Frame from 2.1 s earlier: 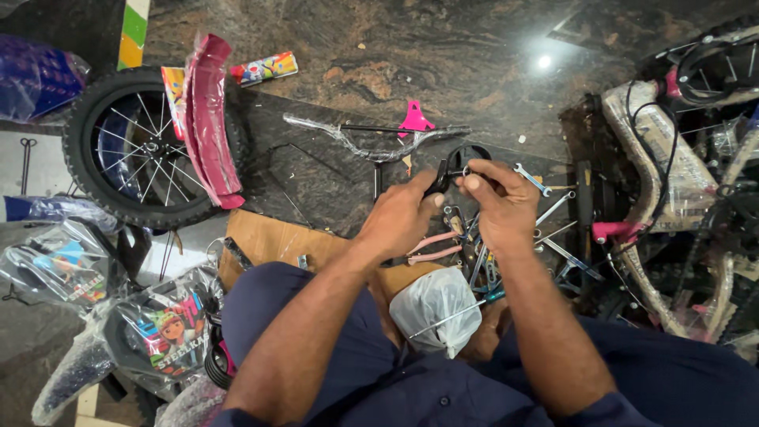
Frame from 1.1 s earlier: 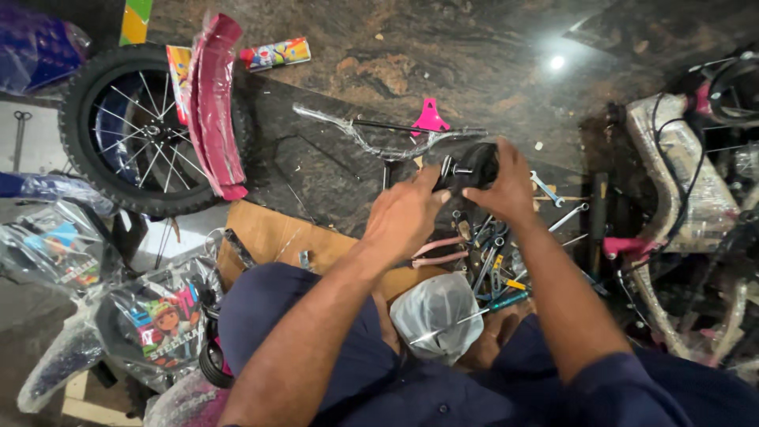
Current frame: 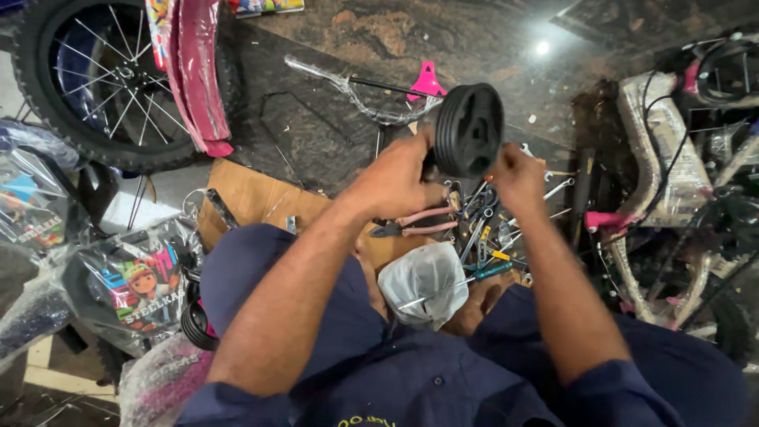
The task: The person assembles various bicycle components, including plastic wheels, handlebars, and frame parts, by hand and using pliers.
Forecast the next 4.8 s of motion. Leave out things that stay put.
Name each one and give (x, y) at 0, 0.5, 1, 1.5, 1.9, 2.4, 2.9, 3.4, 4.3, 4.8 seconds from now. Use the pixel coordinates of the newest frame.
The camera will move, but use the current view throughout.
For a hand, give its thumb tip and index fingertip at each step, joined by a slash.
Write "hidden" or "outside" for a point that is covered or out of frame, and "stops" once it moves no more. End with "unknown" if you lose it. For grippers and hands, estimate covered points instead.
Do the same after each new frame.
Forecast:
black plastic training wheel: (470, 130) (449, 117) (448, 105) (449, 109) (447, 114) (446, 108) (452, 113) (494, 190) (513, 280) (485, 242)
black metal training wheel bracket: (427, 160) hidden hidden hidden (390, 121) hidden hidden hidden hidden (424, 251)
left hand: (443, 185)/(444, 146) (452, 137)/(430, 125) (455, 130)/(430, 116) (455, 135)/(426, 124) (451, 139)/(421, 125) (453, 133)/(420, 121) (450, 143)/(425, 121) (480, 191)/(476, 153) (498, 285)/(507, 228) (465, 218)/(487, 211)
right hand: (501, 150)/(493, 164) (432, 150)/(452, 129) (458, 168)/(458, 158) (449, 177)/(454, 176) (442, 179)/(448, 178) (460, 169)/(459, 167) (436, 171)/(445, 172) (539, 197)/(540, 187) (524, 286)/(529, 266) (530, 252)/(527, 229)

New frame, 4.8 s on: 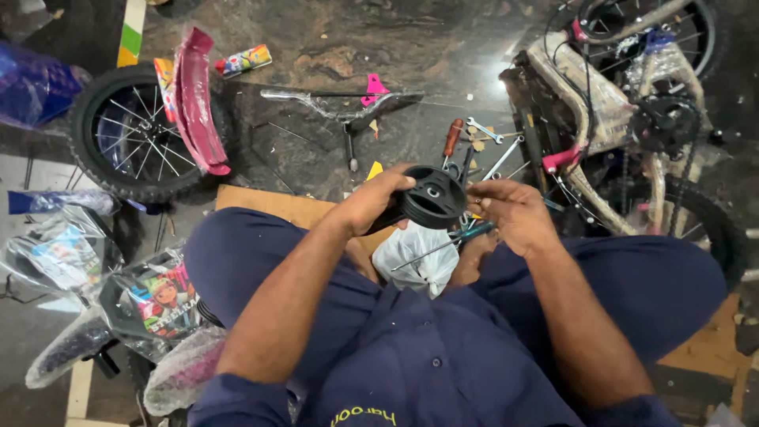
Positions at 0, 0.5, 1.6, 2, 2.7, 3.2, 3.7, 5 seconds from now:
metal cotter pin: hidden (469, 187) hidden hidden (469, 195) (448, 200) (442, 205) (434, 198)
left hand: (408, 180)/(430, 175) (415, 185)/(433, 184) (419, 191)/(434, 180) (420, 189)/(435, 180) (433, 215)/(426, 161) (435, 233)/(426, 167) (436, 237)/(429, 170) (419, 174)/(424, 170)
right hand: (486, 208)/(478, 189) (480, 190)/(488, 181) (495, 182)/(493, 174) (497, 183)/(496, 176) (476, 201)/(479, 190) (461, 204)/(459, 195) (456, 213)/(450, 203) (422, 232)/(452, 193)

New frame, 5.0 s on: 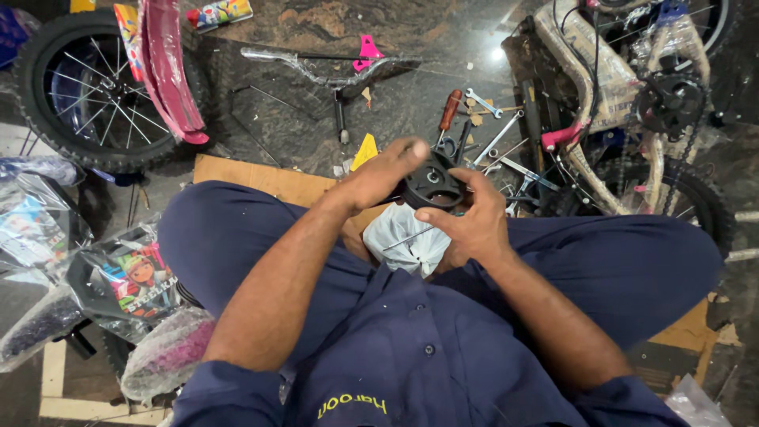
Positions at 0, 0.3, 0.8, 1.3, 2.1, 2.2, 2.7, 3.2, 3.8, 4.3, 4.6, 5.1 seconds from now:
black plastic training wheel: (432, 183) (428, 178) (421, 205) (414, 178) (400, 230) (400, 223) (374, 186) (364, 167) (360, 149) (363, 167) (365, 170) (377, 171)
black metal training wheel bracket: hidden hidden hidden hidden (377, 153) (375, 149) (338, 122) (311, 100) (317, 88) (311, 101) (314, 104) (337, 98)
long teal-handled screwdriver: (421, 234) (421, 234) (421, 234) (421, 234) (421, 234) (421, 234) (421, 234) (421, 234) (421, 234) (421, 234) (461, 235) (533, 237)
metal cotter pin: (434, 177) (428, 178) hidden hidden hidden hidden hidden (368, 166) (364, 151) hidden hidden hidden
left hand: (420, 151)/(422, 147) (424, 189)/(415, 148) (431, 181)/(424, 161) (376, 138)/(380, 145) (379, 144)/(409, 168) (373, 141)/(398, 155) (379, 145)/(357, 112) (368, 133)/(315, 91) (370, 123)/(313, 75) (370, 131)/(320, 96) (372, 135)/(320, 99) (391, 148)/(319, 83)
right hand: (420, 214)/(453, 172) (404, 218)/(452, 172) (419, 247)/(428, 153) (391, 217)/(436, 140) (405, 272)/(401, 186) (401, 269)/(403, 177) (383, 246)/(411, 136) (455, 170)/(453, 165) (436, 196)/(432, 190) (414, 258)/(412, 253) (414, 198)/(410, 186) (409, 185)/(420, 189)

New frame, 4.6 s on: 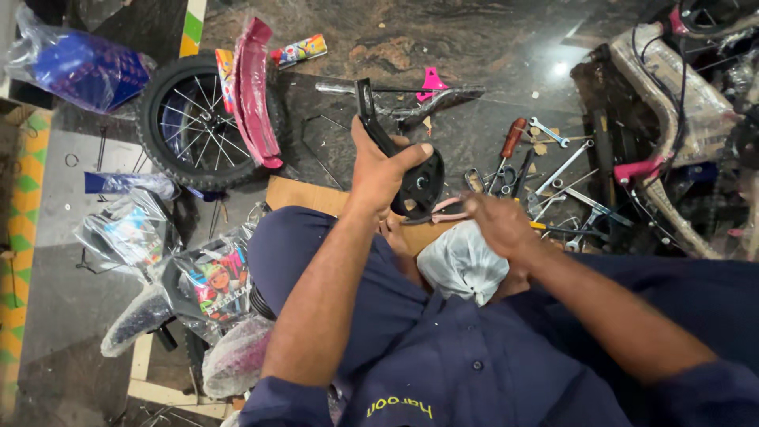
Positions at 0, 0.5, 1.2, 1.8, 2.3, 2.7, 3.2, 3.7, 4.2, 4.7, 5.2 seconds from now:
black plastic training wheel: (417, 184) (429, 185) (435, 190) (448, 192) (423, 181) (425, 175) (427, 177) (422, 169) (431, 165) (435, 153) (429, 202)
black metal training wheel bracket: (372, 121) (394, 115) (404, 122) (429, 137) (384, 111) (381, 109) (384, 105) (368, 104) (379, 104) (388, 106) (408, 127)
pink-handled pliers: (441, 212) (441, 212) (441, 212) (441, 212) (441, 212) (441, 212) (465, 205) (489, 197) (486, 213) (485, 215) (499, 206)
long teal-handled screwdriver: (502, 241) (556, 240) (512, 220) (567, 248) (538, 227) (520, 237) (495, 251) stops
left hand: (426, 150)/(379, 116) (444, 163)/(379, 101) (453, 173)/(388, 99) (464, 202)/(419, 106) (421, 152)/(394, 111) (425, 144)/(392, 105) (428, 148)/(394, 102) (425, 143)/(370, 93) (445, 146)/(368, 89) (452, 149)/(369, 86) (453, 168)/(398, 110)
right hand: (466, 214)/(463, 202) (460, 199)/(471, 205) (463, 189)/(462, 204) (455, 177)/(462, 212) (454, 213)/(465, 222) (458, 216)/(462, 233) (452, 218)/(454, 207) (487, 224)/(488, 219) (485, 244)/(500, 249) (479, 242)/(494, 243) (527, 220)/(537, 208)

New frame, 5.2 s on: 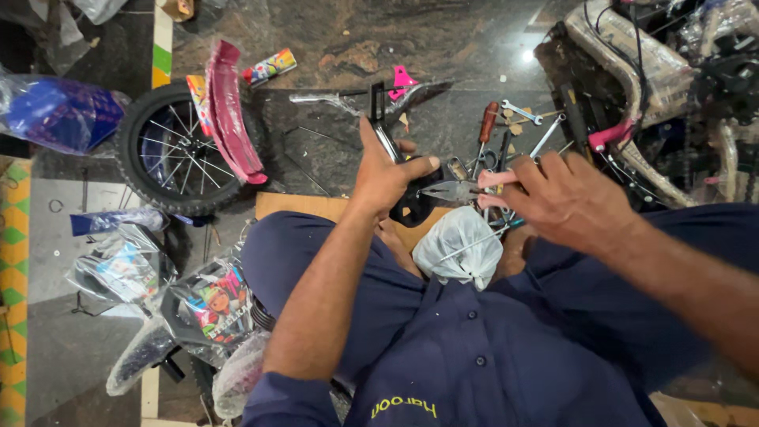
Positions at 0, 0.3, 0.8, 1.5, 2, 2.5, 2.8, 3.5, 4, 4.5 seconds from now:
black plastic training wheel: (413, 196) (413, 174) (406, 172) (408, 160) (405, 162) (405, 162) (402, 159) (407, 159) (410, 182) (416, 189)
black metal training wheel bracket: (382, 125) (361, 118) (354, 116) (355, 112) (341, 116) (344, 113) (341, 110) (354, 115) (364, 127) (372, 134)
pink-handled pliers: (480, 190) (507, 180) (484, 180) (478, 175) (475, 167) (476, 164) (468, 169) (472, 195) (496, 162) (467, 179)
left hand: (431, 159)/(370, 109) (412, 140)/(379, 115) (414, 142)/(358, 107) (421, 143)/(335, 94) (406, 133)/(326, 100) (407, 136)/(334, 95) (406, 137)/(334, 96) (412, 142)/(331, 97) (404, 141)/(392, 128) (415, 146)/(395, 139)
right hand: (510, 201)/(517, 187) (519, 215)/(507, 175) (510, 216)/(495, 176) (512, 213)/(477, 167) (500, 190)/(500, 163) (481, 184)/(500, 151) (488, 201)/(495, 178) (490, 224)/(460, 192) (524, 167)/(516, 142) (509, 174)/(457, 169)

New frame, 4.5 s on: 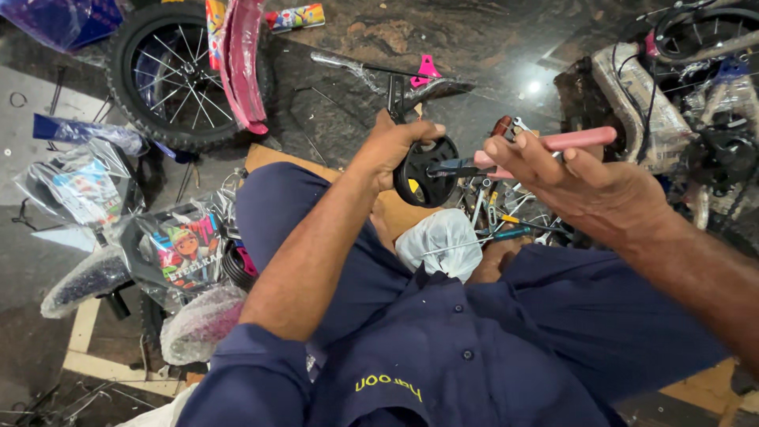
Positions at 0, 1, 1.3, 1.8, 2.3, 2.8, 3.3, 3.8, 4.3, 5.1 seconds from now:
black plastic training wheel: (427, 170) (431, 172) (421, 158) (418, 150) (424, 151) (410, 122) (436, 139) (447, 165) (447, 186) (458, 205)
black metal training wheel bracket: (397, 104) (406, 104) (381, 94) (385, 117) (392, 94) (386, 65) (431, 80) (440, 104) (457, 117) (497, 134)
pink-handled pliers: (498, 160) (494, 171) (532, 149) (485, 153) (450, 156) stops
pink three-pronged plastic hub cap: (426, 71) (426, 71) (426, 71) (426, 71) (422, 51) (459, 13) (461, 152) (455, 175) (458, 193) (480, 205)
left hand: (437, 126)/(417, 116) (442, 131)/(423, 111) (424, 122)/(402, 94) (415, 134)/(383, 99) (415, 136)/(420, 138) (391, 97)/(397, 99) (408, 113)/(432, 117) (422, 140)/(445, 140) (464, 219)/(445, 153) (480, 229)/(468, 180)
right hand: (529, 169)/(489, 149) (518, 183)/(526, 154) (570, 191)/(540, 145) (441, 213)/(440, 203) (426, 60)/(437, 52) (455, 31)/(460, 26) (480, 162)/(475, 148) (473, 180)/(472, 164) (476, 203)/(486, 174) (477, 210)/(468, 169)

